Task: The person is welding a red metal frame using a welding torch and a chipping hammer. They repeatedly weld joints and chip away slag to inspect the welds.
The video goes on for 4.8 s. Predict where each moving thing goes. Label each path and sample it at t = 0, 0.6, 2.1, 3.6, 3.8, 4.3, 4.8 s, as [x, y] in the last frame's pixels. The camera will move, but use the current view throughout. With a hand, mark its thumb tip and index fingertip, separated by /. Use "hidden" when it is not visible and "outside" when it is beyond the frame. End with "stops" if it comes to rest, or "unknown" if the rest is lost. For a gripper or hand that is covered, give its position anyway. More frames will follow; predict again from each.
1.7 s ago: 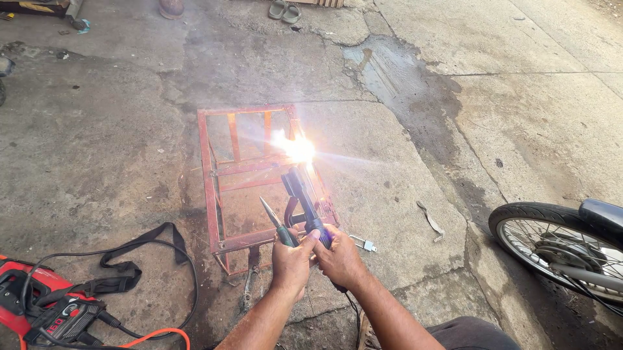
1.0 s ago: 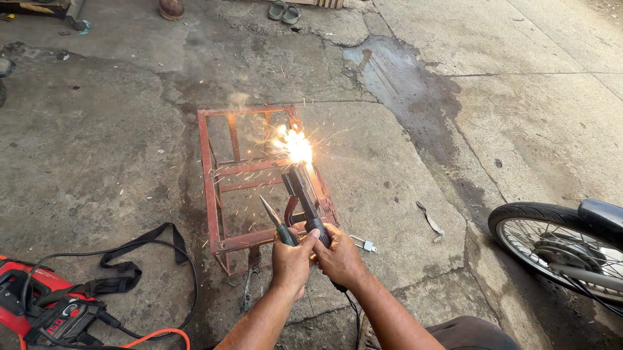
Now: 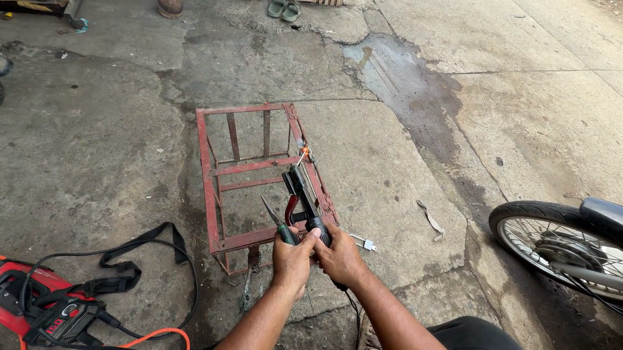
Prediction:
black welding electrode holder with red lever: [310, 210] [344, 216] [310, 210] [308, 210] [308, 210] [309, 211] [372, 216]
right hand: [311, 234]/[317, 235] [351, 223]/[335, 227] [307, 233]/[305, 233] [307, 234]/[306, 237] [306, 233]/[306, 237] [308, 234]/[307, 239] [383, 211]/[361, 210]

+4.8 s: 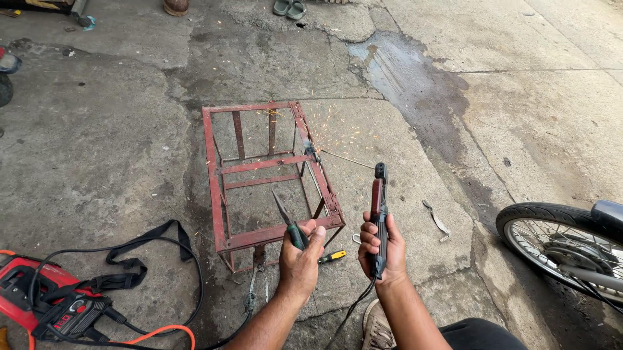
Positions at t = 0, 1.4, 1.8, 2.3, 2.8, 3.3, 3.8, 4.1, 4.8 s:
black welding electrode holder with red lever: [379, 216] [314, 211] [314, 211] [315, 211] [315, 211] [315, 210] [314, 210] [314, 211] [380, 203]
right hand: [390, 210]/[367, 210] [311, 235]/[311, 236] [312, 235]/[311, 237] [312, 235]/[311, 236] [312, 234]/[311, 236] [312, 234]/[312, 236] [313, 234]/[312, 235] [313, 235]/[313, 237] [376, 215]/[367, 216]

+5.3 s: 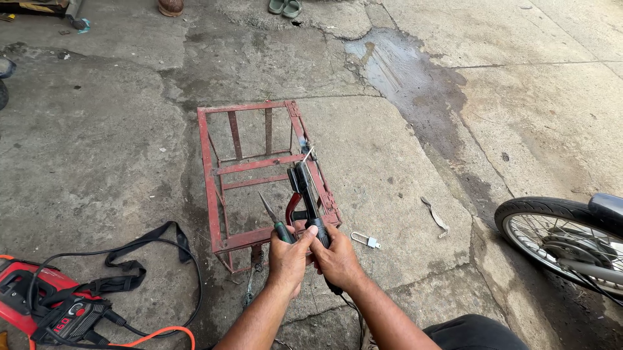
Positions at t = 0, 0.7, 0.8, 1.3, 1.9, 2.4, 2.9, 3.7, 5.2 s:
black welding electrode holder with red lever: [311, 209] [310, 209] [310, 209] [351, 206] [346, 211] [317, 212] [317, 212] [317, 213] [350, 207]
green-handled pointed pliers: [277, 222] [277, 223] [277, 222] [233, 190] [207, 208] [209, 209] [257, 202] [277, 207] [286, 207]
left hand: [311, 229]/[296, 227] [309, 228]/[295, 228] [310, 228]/[295, 228] [260, 199]/[246, 198] [225, 223]/[208, 225] [230, 220]/[209, 226] [288, 210]/[265, 218] [314, 225]/[285, 225] [320, 221]/[296, 211]
right hand: [307, 234]/[307, 232] [305, 233]/[306, 229] [305, 233]/[306, 229] [363, 208]/[344, 212] [343, 229]/[337, 233] [316, 233]/[320, 243] [314, 235]/[318, 243] [312, 235]/[317, 243] [344, 220]/[338, 224]

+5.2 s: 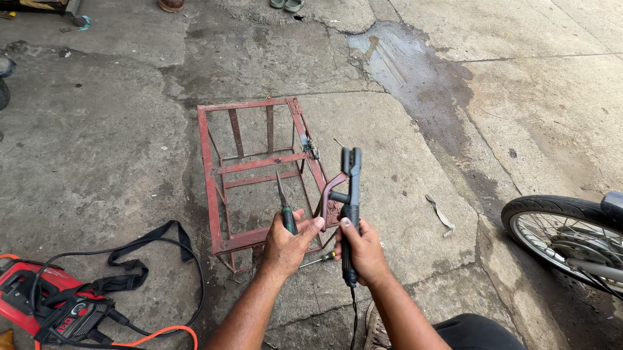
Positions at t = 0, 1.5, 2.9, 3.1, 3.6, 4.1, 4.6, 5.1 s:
black welding electrode holder with red lever: [350, 206] [370, 214] [312, 211] [312, 212] [312, 212] [313, 212] [313, 212] [357, 216]
left hand: [320, 221]/[296, 211] [306, 218]/[290, 216] [315, 229]/[290, 221] [315, 230]/[290, 222] [315, 229]/[290, 220] [316, 230]/[290, 221] [315, 229]/[290, 220] [315, 222]/[297, 213]
right hand: [344, 220]/[339, 223] [381, 208]/[357, 212] [309, 236]/[310, 237] [309, 236]/[310, 237] [309, 236]/[311, 239] [310, 236]/[312, 240] [310, 235]/[312, 239] [368, 212]/[346, 220]

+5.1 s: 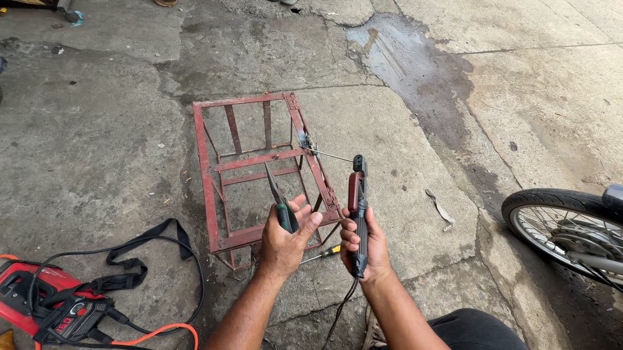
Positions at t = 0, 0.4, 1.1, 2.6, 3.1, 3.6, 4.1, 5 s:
black welding electrode holder with red lever: [358, 212] [326, 206] [316, 206] stops
left hand: [316, 218]/[298, 209] [319, 220]/[293, 215] stops
right hand: [369, 208]/[347, 216] [322, 227]/[322, 235] [312, 228]/[311, 232] stops

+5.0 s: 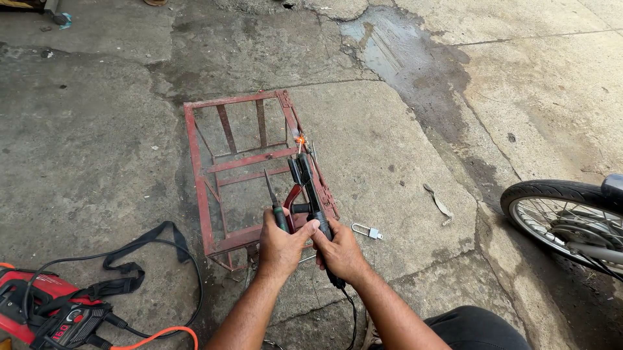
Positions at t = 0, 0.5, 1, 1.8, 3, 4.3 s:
black welding electrode holder with red lever: [314, 204] [314, 205] [315, 205] [315, 206] [319, 207] [339, 207]
right hand: [311, 227]/[310, 230] [310, 227]/[310, 231] [310, 228]/[310, 231] [310, 227]/[309, 229] [316, 227]/[314, 238] [346, 210]/[330, 221]

